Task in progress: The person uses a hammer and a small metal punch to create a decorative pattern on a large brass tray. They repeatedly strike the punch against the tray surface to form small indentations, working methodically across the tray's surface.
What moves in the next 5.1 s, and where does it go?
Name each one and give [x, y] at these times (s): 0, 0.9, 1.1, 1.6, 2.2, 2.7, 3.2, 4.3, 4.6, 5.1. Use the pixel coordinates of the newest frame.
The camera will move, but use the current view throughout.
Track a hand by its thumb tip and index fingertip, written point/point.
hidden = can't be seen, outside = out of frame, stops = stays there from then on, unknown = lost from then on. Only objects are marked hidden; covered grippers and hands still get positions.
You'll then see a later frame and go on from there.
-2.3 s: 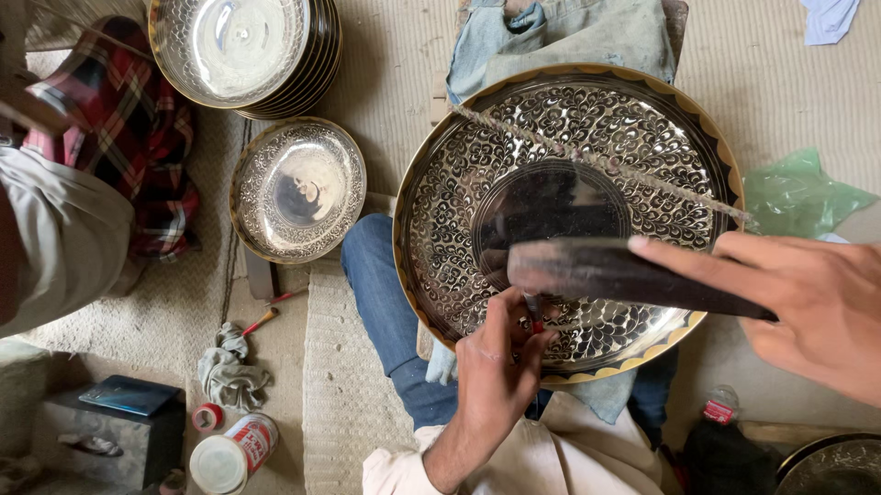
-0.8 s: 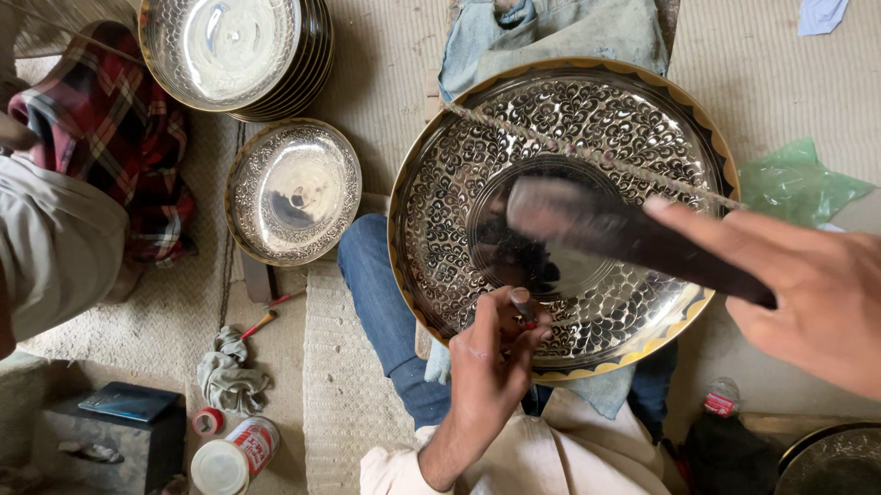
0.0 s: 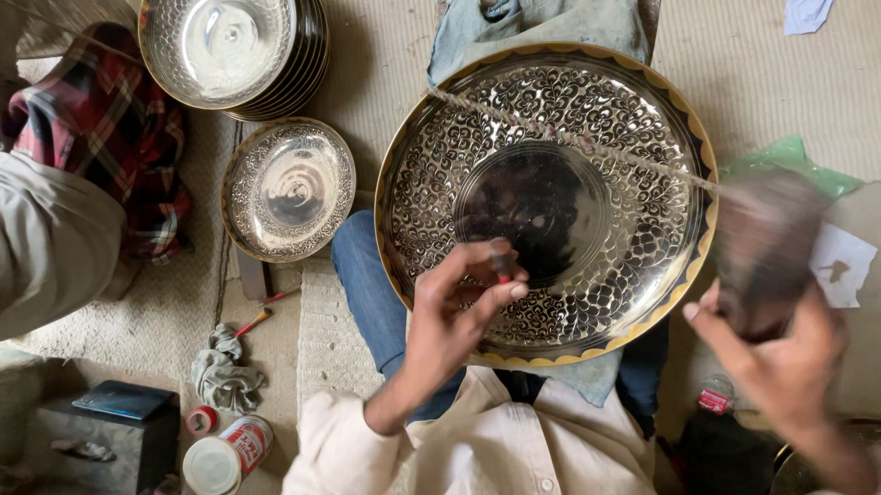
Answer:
dark wooden mallet stick: [764, 258] [815, 352] [744, 351] [792, 305] [771, 313] [727, 323] [798, 302] [846, 329] [715, 291] [752, 283]
small metal punch with red band: [504, 271] [614, 312] [613, 318] [614, 316] [614, 319] [612, 320] [615, 320] [608, 306] stops
left hand: [519, 290]/[509, 249] [601, 341]/[637, 291] [598, 345]/[633, 298] [601, 337]/[639, 298] [590, 335]/[639, 300] [596, 336]/[637, 315] [594, 336]/[640, 305] [603, 332]/[633, 287] stops
right hand: [690, 298]/[734, 271] [727, 402]/[782, 368] [740, 389]/[800, 346] [748, 376]/[798, 304] [745, 371]/[789, 284] [761, 368]/[784, 296] [771, 362]/[813, 282] [767, 337]/[791, 335] [740, 341]/[752, 259] [750, 349]/[772, 277]

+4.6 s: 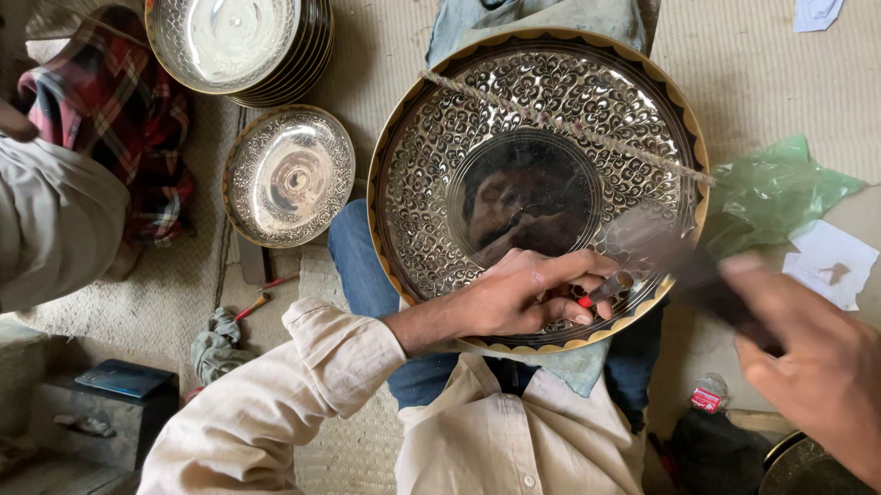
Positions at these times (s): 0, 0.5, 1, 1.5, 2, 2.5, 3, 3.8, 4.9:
dark wooden mallet stick: [705, 283] [742, 276] [754, 283] [740, 286] [734, 279] [701, 278] [847, 350] [697, 289] [767, 268]
left hand: [593, 323]/[622, 273] [593, 321]/[621, 270] [594, 324]/[623, 275] [592, 319]/[623, 273] [592, 322]/[623, 275] [595, 312]/[619, 261] [592, 310]/[620, 269] [583, 307]/[627, 273] [592, 314]/[628, 272]
right hand: [729, 334]/[740, 250] [739, 343]/[761, 269] [755, 345]/[788, 268] [769, 341]/[794, 273] [768, 337]/[793, 268] [753, 337]/[764, 284] [797, 338]/[823, 346] [746, 330]/[766, 267] [761, 329]/[791, 244]

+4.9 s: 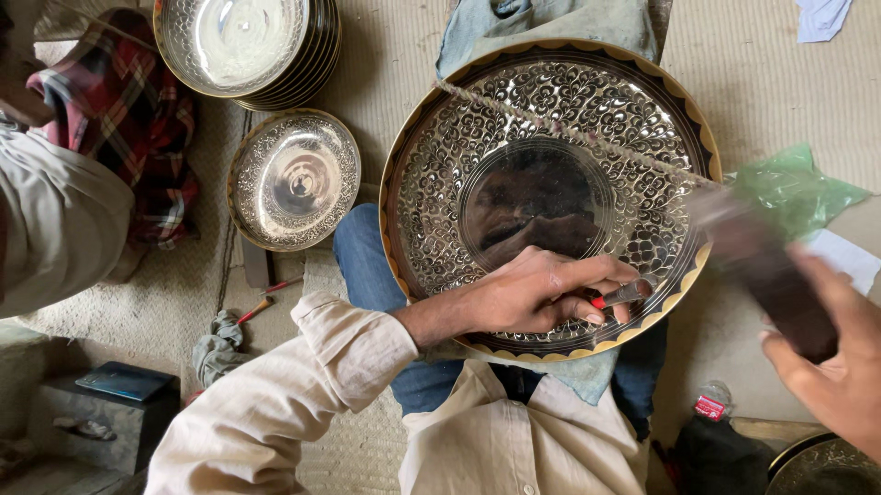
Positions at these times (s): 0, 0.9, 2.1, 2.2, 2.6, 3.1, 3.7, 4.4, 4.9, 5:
dark wooden mallet stick: [771, 275] [713, 278] [745, 269] [741, 274] [714, 284] [738, 276] [752, 280] [785, 275] [737, 286] [774, 282]
small metal punch with red band: [614, 297] [608, 290] [608, 287] [608, 287] [605, 288] [607, 278] [609, 288] stops
left hand: [597, 319]/[635, 277] [595, 315]/[626, 266] [598, 312]/[631, 265] [597, 311]/[629, 265] [597, 309]/[631, 272] [598, 298]/[623, 259] [596, 312]/[635, 270] stops
right hand: [764, 336]/[795, 251] [740, 327]/[777, 257] [759, 331]/[785, 262] [763, 329]/[787, 270] [766, 320]/[783, 307] [769, 325]/[799, 290] [733, 329]/[781, 252] [760, 335]/[773, 265] [769, 332]/[797, 265] [774, 334]/[821, 267]

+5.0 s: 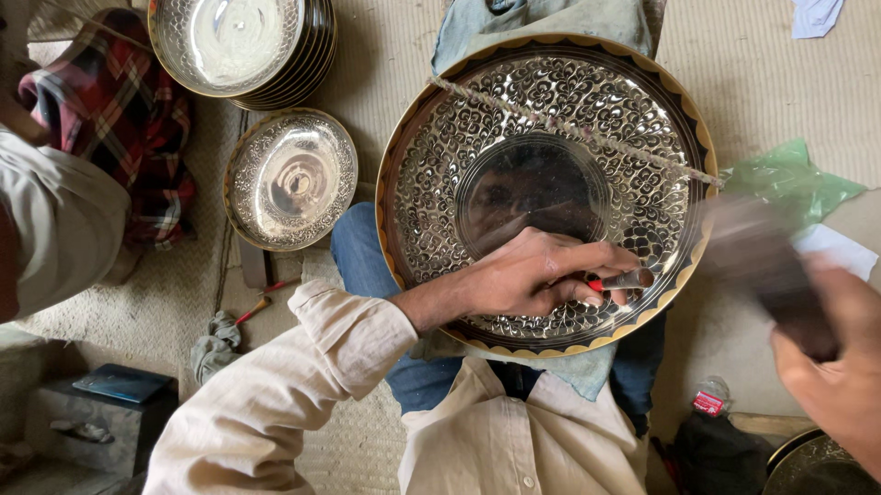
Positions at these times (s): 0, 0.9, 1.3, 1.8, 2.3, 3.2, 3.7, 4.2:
dark wooden mallet stick: [774, 275] [788, 310] [832, 397] [743, 306] [793, 288] [723, 304] [716, 300] [841, 320]
left hand: [597, 304]/[636, 260] [604, 289]/[635, 247] [600, 299]/[651, 271] [600, 305]/[653, 272] [599, 305]/[657, 276] [569, 291]/[655, 269] [597, 298]/[631, 274] [603, 303]/[654, 268]
right hand: [774, 327]/[819, 259] [686, 328]/[767, 295] [747, 368]/[840, 381] [724, 346]/[765, 315] [747, 349]/[786, 285] [771, 347]/[800, 284] [763, 348]/[787, 312] [755, 351]/[798, 317]

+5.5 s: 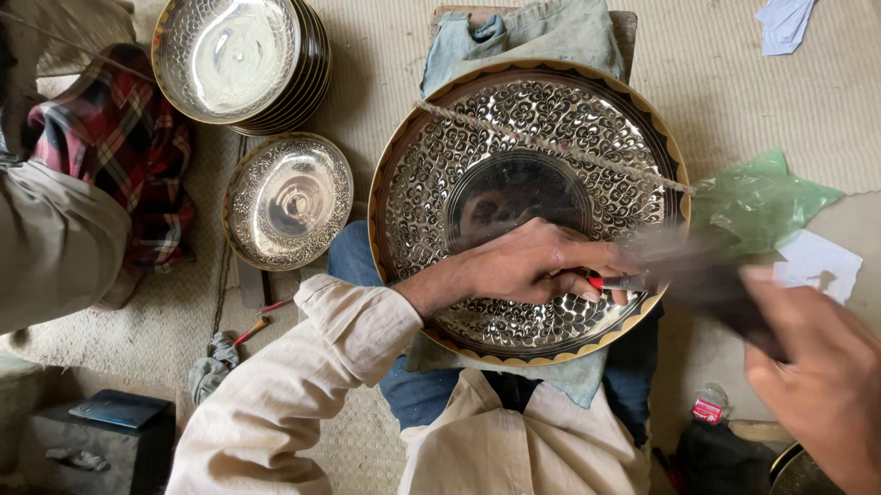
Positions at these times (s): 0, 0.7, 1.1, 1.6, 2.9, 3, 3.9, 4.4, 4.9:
dark wooden mallet stick: [716, 289] [752, 288] [743, 288] [727, 266] [644, 242] [617, 232] [617, 218] [656, 256] [656, 244]
small metal punch with red band: [613, 283] [611, 274] [578, 232] [529, 282] [549, 286] [547, 274] [551, 277] [550, 296] [547, 291]
left hand: [581, 291]/[643, 265] [601, 292]/[639, 250] [576, 253]/[592, 210] [553, 298]/[524, 259] [560, 291]/[547, 264] [557, 290]/[546, 257] [561, 290]/[552, 259] [559, 301]/[552, 278] [555, 296]/[546, 277]
right hand: [745, 336]/[775, 271] [759, 331]/[806, 271] [688, 318]/[741, 289] [671, 325]/[702, 303] [701, 249]/[607, 205] [701, 270]/[621, 196] [691, 267]/[642, 185] [717, 259]/[610, 223] [725, 250]/[620, 195]

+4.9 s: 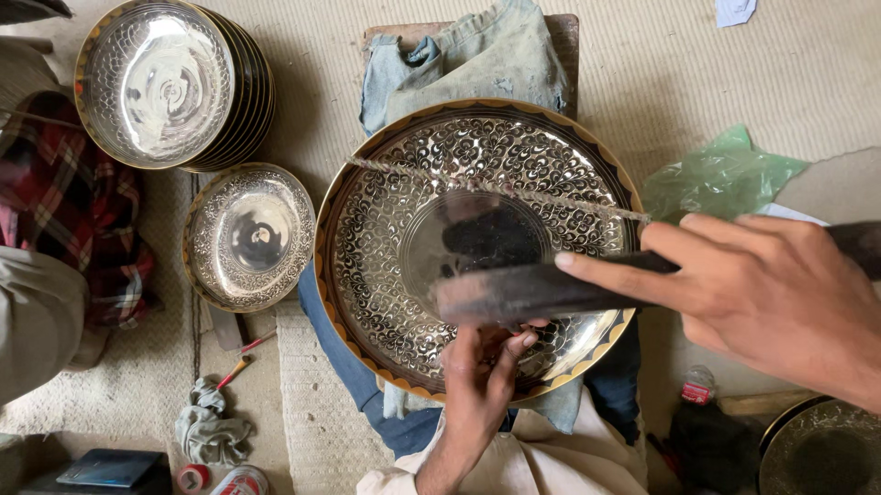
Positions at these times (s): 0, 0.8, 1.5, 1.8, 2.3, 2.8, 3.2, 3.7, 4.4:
dark wooden mallet stick: [619, 283] [668, 188] [592, 242] [623, 282] [588, 265] [586, 240] [611, 286] [632, 293] [607, 275]
left hand: [526, 334]/[514, 318] [530, 336]/[509, 304] [529, 338]/[512, 304] [531, 337]/[517, 307] [530, 338]/[514, 302] [527, 339]/[516, 305] [527, 335]/[517, 307] [537, 340]/[524, 309] [539, 344]/[528, 301]
right hand: [690, 279]/[576, 240] [638, 303]/[646, 201] [666, 296]/[599, 192] [706, 290]/[597, 255] [685, 302]/[598, 230] [649, 290]/[612, 204] [687, 287]/[589, 241] [676, 317]/[605, 250] [686, 319]/[613, 234]

